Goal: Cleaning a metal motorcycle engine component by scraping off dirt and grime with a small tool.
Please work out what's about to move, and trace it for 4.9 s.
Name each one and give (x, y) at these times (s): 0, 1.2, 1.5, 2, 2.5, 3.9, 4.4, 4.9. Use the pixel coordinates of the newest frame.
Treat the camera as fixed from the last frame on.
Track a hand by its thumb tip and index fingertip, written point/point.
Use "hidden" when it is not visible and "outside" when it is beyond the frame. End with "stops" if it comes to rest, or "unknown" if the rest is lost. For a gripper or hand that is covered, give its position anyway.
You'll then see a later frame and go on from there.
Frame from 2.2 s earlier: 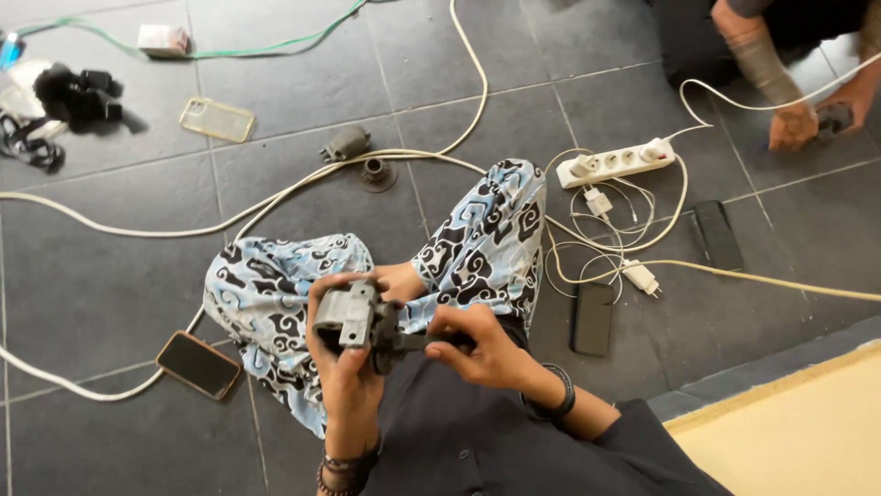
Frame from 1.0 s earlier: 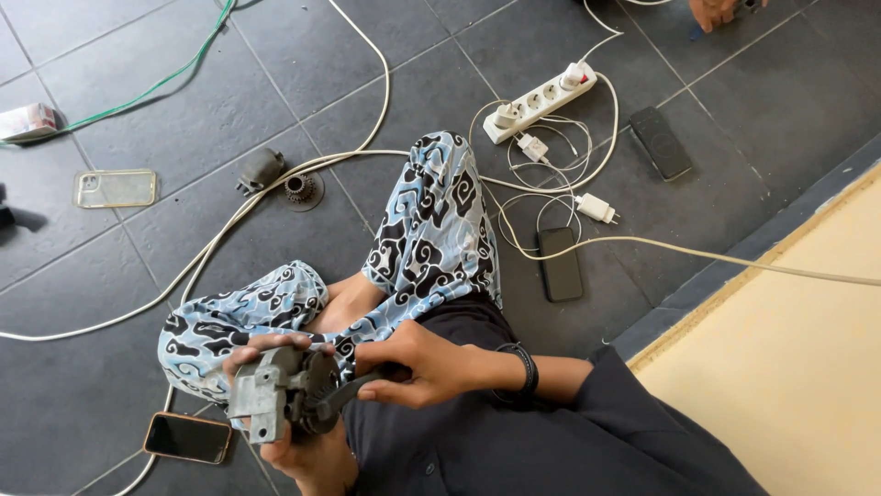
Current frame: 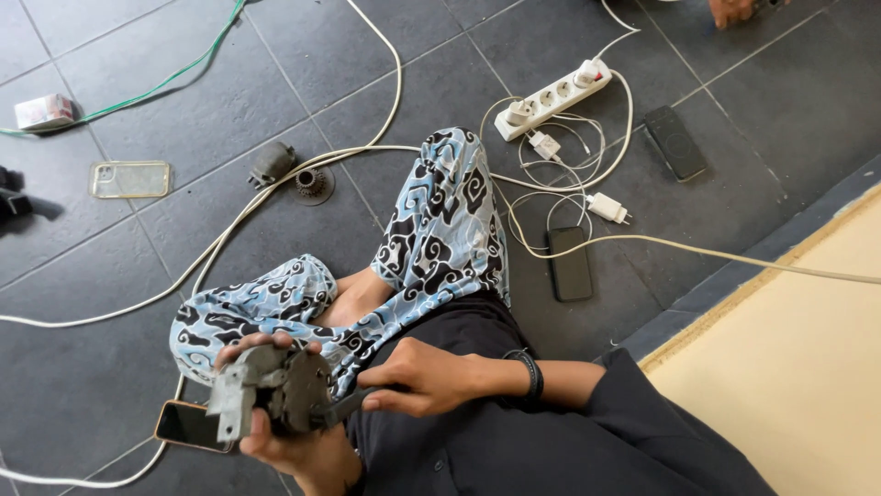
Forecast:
gray metal engine housing: (268, 395) (300, 366) (287, 389) (285, 397) (313, 386) (251, 405) (270, 401) (276, 396)
small dark cleaning brush: (350, 404) (381, 333) (385, 339) (376, 352) (369, 352) (361, 385) (356, 372) (347, 355)
left hand: (252, 417)/(233, 351) (287, 384)/(284, 320) (274, 426)/(286, 340) (263, 441)/(287, 345) (305, 410)/(321, 330) (250, 423)/(233, 363) (281, 426)/(261, 356) (299, 424)/(260, 357)
right hand: (370, 406)/(396, 396) (399, 344)/(372, 321) (411, 350)/(384, 331) (390, 347)/(373, 348) (382, 344)/(363, 359) (361, 386)/(368, 373) (353, 365)/(363, 356) (345, 345)/(353, 330)

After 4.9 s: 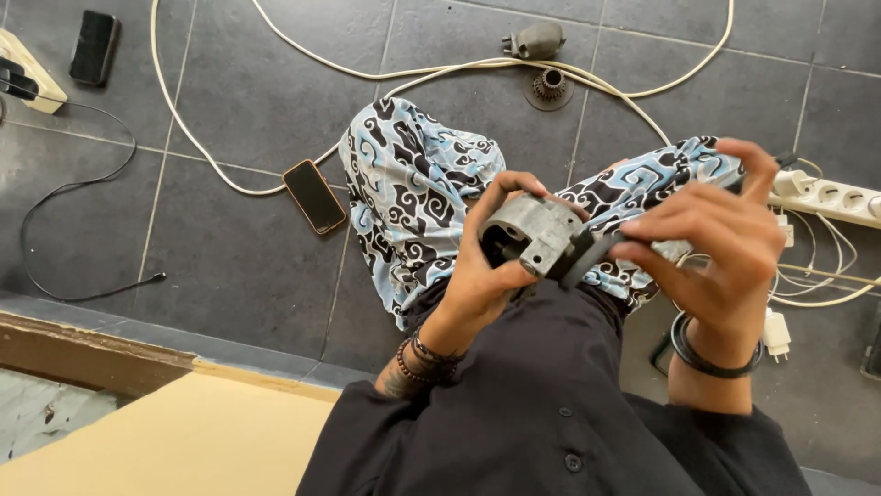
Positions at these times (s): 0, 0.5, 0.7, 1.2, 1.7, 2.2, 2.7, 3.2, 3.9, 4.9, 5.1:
gray metal engine housing: (530, 236) (525, 234) (527, 234) (510, 233) (505, 250) (497, 251) (504, 248) (511, 254) (491, 236) (527, 245) (526, 248)
small dark cleaning brush: (596, 254) (556, 290) (538, 311) (545, 290) (556, 295) (538, 292) (551, 294) (563, 294) (536, 278) (581, 273) (581, 274)
left hand: (539, 277)/(537, 190) (540, 276)/(529, 190) (542, 276)/(533, 189) (525, 261)/(520, 187) (517, 292)/(510, 200) (521, 299)/(498, 203) (520, 294)/(508, 201) (520, 300)/(518, 201) (514, 264)/(491, 183) (538, 286)/(534, 201) (535, 291)/(532, 204)
right hand: (601, 244)/(627, 239) (566, 280)/(586, 278) (552, 296)/(571, 295) (558, 272)/(573, 268) (552, 296)/(550, 289) (537, 299)/(536, 297) (549, 298)/(544, 289) (559, 293)/(555, 289) (548, 286)/(544, 287) (571, 272)/(606, 257) (572, 277)/(605, 259)

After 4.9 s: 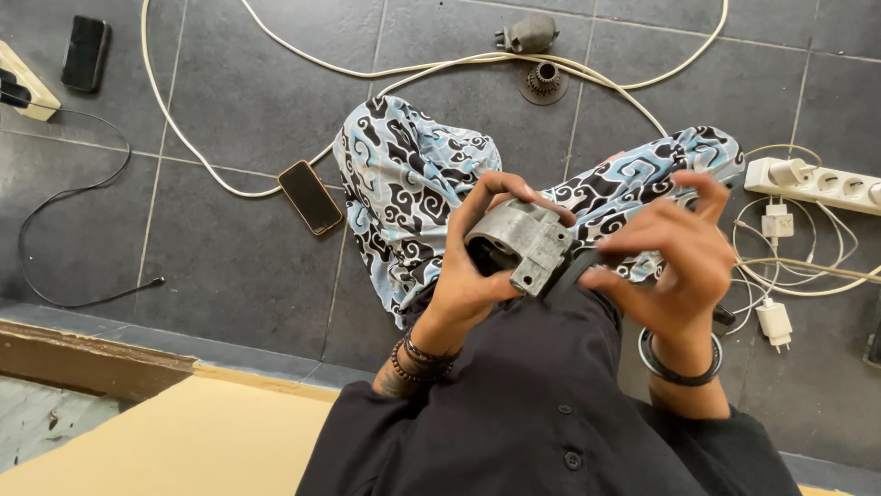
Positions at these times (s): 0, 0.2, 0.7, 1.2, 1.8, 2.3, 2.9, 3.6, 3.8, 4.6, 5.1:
gray metal engine housing: (519, 244) (519, 247) (508, 245) (480, 244) (482, 251) (469, 249) (465, 202) (534, 238) (525, 241) (498, 234) (499, 229)
small dark cleaning brush: (575, 270) (575, 271) (533, 307) (543, 275) (546, 263) (537, 261) (581, 256) (620, 301) (615, 302) (555, 303) (558, 298)
left hand: (531, 285)/(525, 199) (528, 290)/(523, 202) (526, 286)/(513, 196) (485, 290)/(480, 197) (482, 302)/(482, 200) (487, 284)/(465, 197) (424, 212)/(447, 154) (525, 295)/(526, 190) (500, 266)/(572, 170) (477, 279)/(528, 152) (495, 270)/(520, 150)
right hand: (565, 270)/(600, 254) (566, 275)/(599, 256) (533, 312)/(561, 295) (538, 277)/(562, 258) (556, 274)/(556, 262) (546, 268)/(546, 270) (567, 309)/(568, 250) (556, 265)/(574, 205) (542, 301)/(572, 215) (557, 318)/(562, 292) (560, 315)/(569, 286)

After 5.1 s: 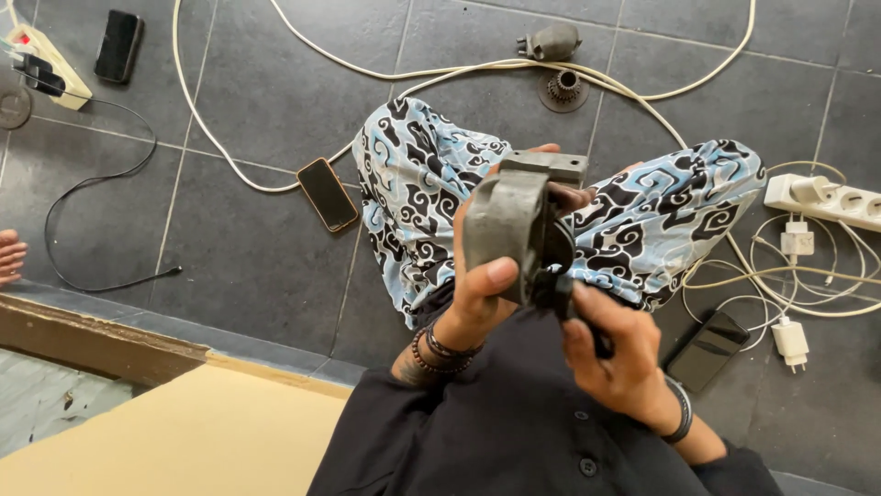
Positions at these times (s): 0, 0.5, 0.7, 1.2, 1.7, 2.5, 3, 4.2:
gray metal engine housing: (516, 230) (536, 241) (537, 233) (543, 220) (525, 224) (503, 222) stops
small dark cleaning brush: (570, 303) (583, 286) (581, 292) (558, 294) (554, 286) (541, 281) stops
left hand: (511, 270)/(540, 153) (535, 281)/(580, 167) (542, 265)/(552, 139) (536, 226)/(553, 128) (504, 224)/(540, 135) (481, 223)/(512, 133) (476, 221)/(508, 135) (474, 221)/(504, 141)
right hand: (571, 321)/(581, 292) (589, 306)/(600, 278) (586, 314)/(600, 288) (568, 313)/(559, 302) (572, 309)/(560, 286) (554, 303)/(552, 281) (550, 302)/(547, 282) (549, 305)/(543, 276)

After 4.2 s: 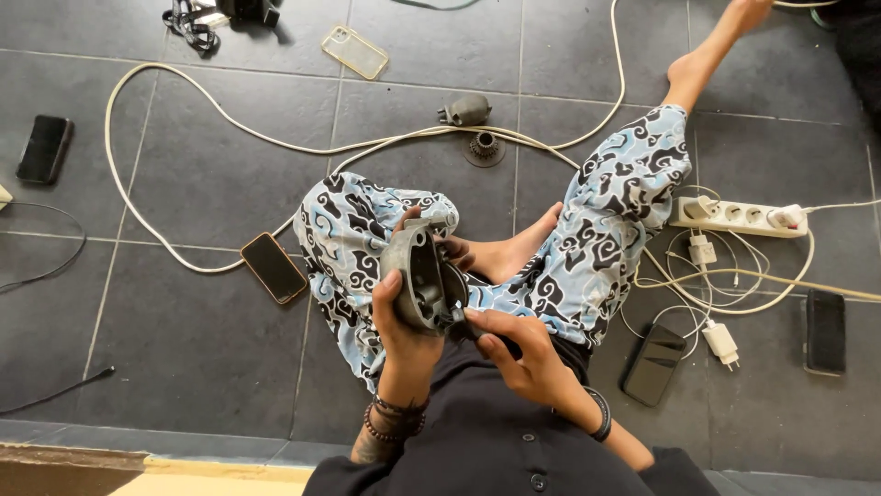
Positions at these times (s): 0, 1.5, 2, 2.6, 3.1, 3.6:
gray metal engine housing: (420, 276) (463, 281) (452, 275) (471, 286) (497, 290) (483, 282)
small dark cleaning brush: (471, 328) (506, 306) (500, 300) (513, 322) (533, 327) (520, 296)
left hand: (394, 273)/(414, 204) (468, 299)/(460, 214) (469, 296)/(445, 213) (491, 318)/(477, 233) (515, 323)/(510, 242) (501, 316)/(492, 233)
right hand: (481, 343)/(471, 316) (510, 320)/(508, 296) (507, 317)/(493, 285) (525, 333)/(519, 322) (532, 306)/(511, 281) (525, 307)/(520, 291)

